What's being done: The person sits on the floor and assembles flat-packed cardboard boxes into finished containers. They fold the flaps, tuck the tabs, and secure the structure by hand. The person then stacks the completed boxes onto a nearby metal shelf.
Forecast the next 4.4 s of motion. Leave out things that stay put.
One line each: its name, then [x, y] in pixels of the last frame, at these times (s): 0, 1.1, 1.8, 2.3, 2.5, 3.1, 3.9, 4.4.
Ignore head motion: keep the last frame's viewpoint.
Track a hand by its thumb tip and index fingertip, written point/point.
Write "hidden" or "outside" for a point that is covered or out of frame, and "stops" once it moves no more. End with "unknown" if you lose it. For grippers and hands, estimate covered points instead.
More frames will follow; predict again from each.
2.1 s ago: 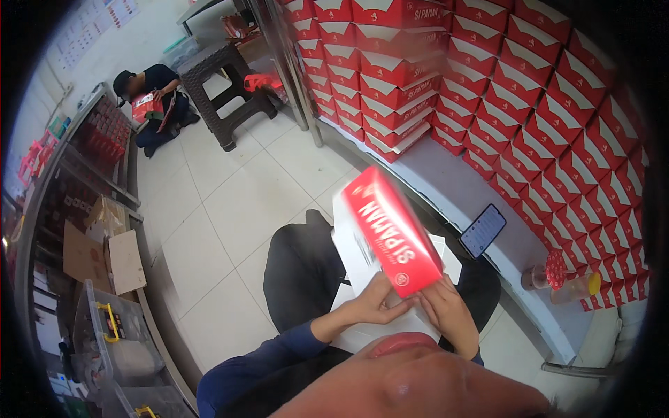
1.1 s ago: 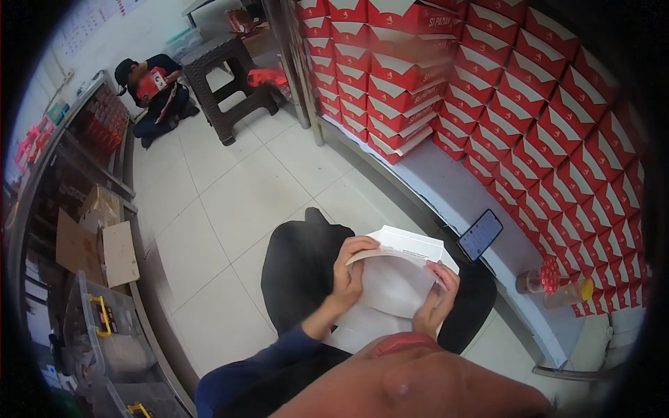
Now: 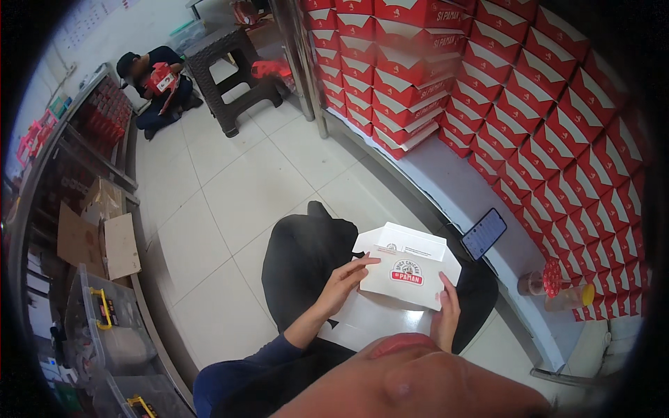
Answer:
red and white cardboard food box: [406, 280] [409, 280] [407, 293] [409, 287] [407, 288] [401, 292] [401, 286] [421, 234]
left hand: [365, 271]/[376, 261] [374, 273]/[375, 251] [372, 284]/[369, 265] [370, 264]/[375, 239] [379, 274]/[377, 238] [376, 320]/[405, 267] [378, 302]/[397, 265] [376, 261]/[381, 197]
right hand: [444, 293]/[441, 276] [437, 291]/[449, 273] [439, 305]/[455, 272] [436, 298]/[458, 273] [433, 300]/[455, 271] [415, 299]/[440, 270] [397, 313]/[406, 265] [387, 272]/[366, 255]

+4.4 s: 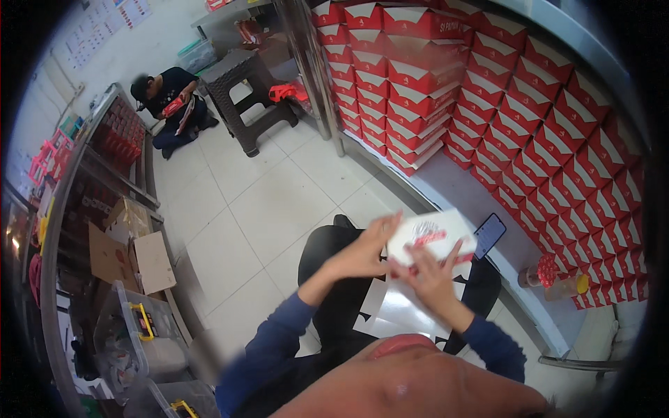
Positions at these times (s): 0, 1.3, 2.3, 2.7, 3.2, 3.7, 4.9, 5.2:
red and white cardboard food box: [432, 240] [536, 147] outside outside outside outside stops
left hand: [397, 264]/[399, 213] [342, 3]/outside [326, 5]/[337, 4] [322, 1]/[337, 2] outside [329, 9]/[317, 6] [361, 259]/[359, 247] [313, 278]/[302, 267]
right hand: [407, 272]/[391, 259] [549, 234]/[573, 210] [338, 6]/outside [350, 5]/outside [332, 5]/outside [400, 192]/[397, 175] [463, 296]/[458, 291] [352, 197]/[345, 191]

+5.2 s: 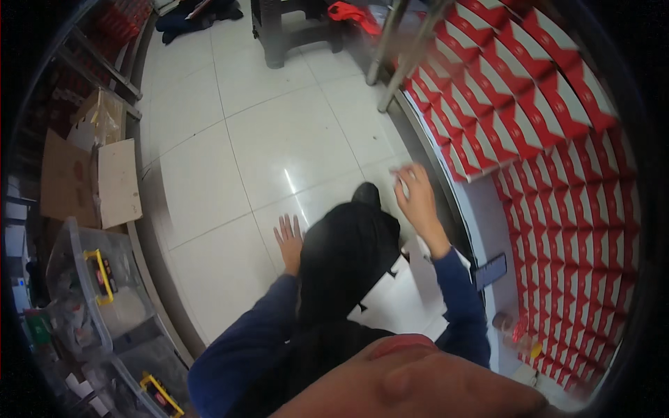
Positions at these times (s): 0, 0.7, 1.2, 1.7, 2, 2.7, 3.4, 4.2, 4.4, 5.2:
red and white cardboard food box: hidden [421, 88] [408, 88] [408, 81] [401, 74] [419, 166] [491, 192] stops
red and white cardboard food box: [402, 298] [402, 298] [402, 298] [402, 298] [402, 298] [402, 298] [402, 298] [404, 283] [400, 283] [458, 284]
left hand: [302, 232]/[294, 217] [307, 246]/[303, 236] [305, 247]/[301, 239] [303, 246]/[297, 236] [299, 245]/[294, 235] [297, 230]/[291, 221] [322, 251]/[328, 243] [417, 329]/[431, 311] [405, 325]/[411, 313] [426, 344]/[434, 336]
right hand: [399, 183]/[396, 172] [395, 91]/[404, 81] [392, 90]/[400, 80] [393, 85]/[409, 75] [387, 72]/[406, 72] [398, 213]/[454, 214] [462, 196]/[468, 180] [485, 279]/[510, 284] [450, 329]/[460, 322] [438, 350]/[453, 335]

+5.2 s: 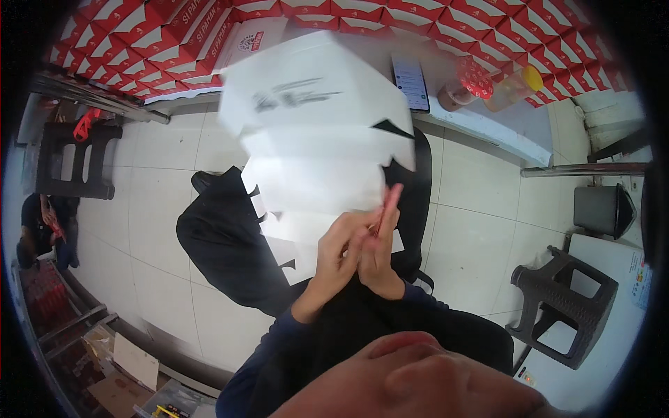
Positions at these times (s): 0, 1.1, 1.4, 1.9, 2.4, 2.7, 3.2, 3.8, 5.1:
red and white cardboard food box: [319, 141] [327, 183] [270, 190] [268, 197] [259, 215] [274, 179] [251, 177] [312, 193] [299, 190]
left hand: [366, 232]/[364, 216] [282, 236]/[199, 205] [323, 238]/[314, 197] [290, 224]/[292, 218] [282, 233]/[282, 222] [287, 221]/[273, 203] [307, 241]/[307, 225] [270, 198]/[266, 178] [262, 200]/[262, 182]
right hand: [373, 230]/[387, 186] [387, 217]/[392, 175] [338, 198]/[351, 143] [320, 218]/[301, 204] [317, 229]/[292, 223] [305, 242]/[308, 238] [350, 232]/[339, 222] [370, 154]/[366, 127] [357, 178]/[348, 161]

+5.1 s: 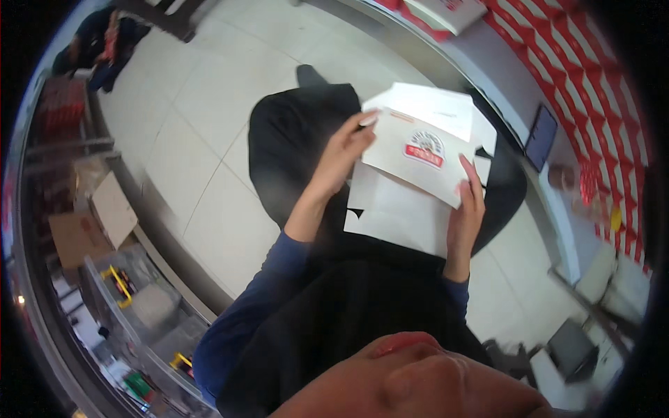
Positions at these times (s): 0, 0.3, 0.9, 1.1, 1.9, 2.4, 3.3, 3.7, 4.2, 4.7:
red and white cardboard food box: [418, 155] [415, 157] [461, 189] [488, 217] [497, 213] [489, 39] outside stops
red and white cardboard food box: [402, 209] [402, 209] [402, 209] [402, 209] [402, 209] [423, 169] [414, 165] [453, 156] [467, 156] [438, 189]
left hand: [373, 136]/[380, 120] [370, 143]/[376, 123] [416, 168]/[423, 145] [459, 199]/[466, 170] [471, 215]/[510, 192] [468, 178]/[458, 126] [449, 195]/[450, 180] [456, 187]/[462, 163] [467, 231]/[480, 216] [411, 197]/[411, 177]
right hand: [466, 181]/[464, 161] [451, 185]/[455, 164] [456, 230]/[491, 169] [469, 261]/[511, 203] [480, 236]/[504, 203] [502, 75]/[490, 45] [474, 163]/[471, 138] [438, 257]/[471, 212] [478, 233]/[512, 204] [495, 188]/[507, 163]

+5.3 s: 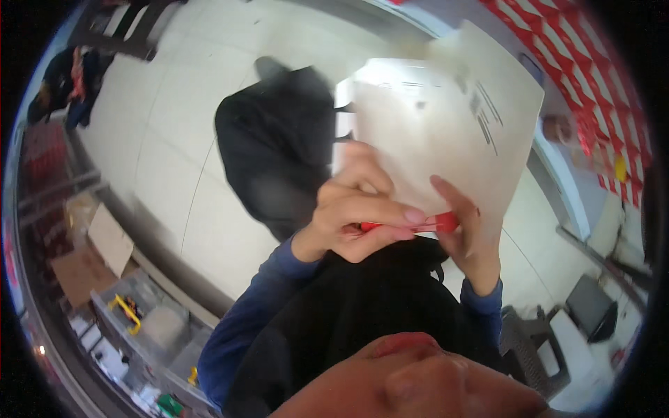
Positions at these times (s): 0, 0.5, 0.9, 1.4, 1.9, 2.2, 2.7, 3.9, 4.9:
red and white cardboard food box: [444, 152] [392, 128] [351, 121] [360, 131] [360, 99] [324, 137] [370, 112] [384, 151] [393, 146]
left hand: [406, 227]/[395, 182] [361, 196]/[368, 155] [359, 171]/[359, 166] [371, 185]/[377, 178] [353, 137]/[345, 122] [367, 176]/[366, 146] [338, 183]/[351, 181] [317, 161]/[326, 133] [346, 144]/[347, 121]
right hand: [429, 226]/[439, 185] [444, 158]/[504, 123] [400, 190]/[398, 179] [405, 190]/[398, 163] [379, 193]/[387, 188] [399, 208]/[412, 203] [462, 204]/[471, 181] [439, 182]/[435, 144] [430, 175]/[455, 127]

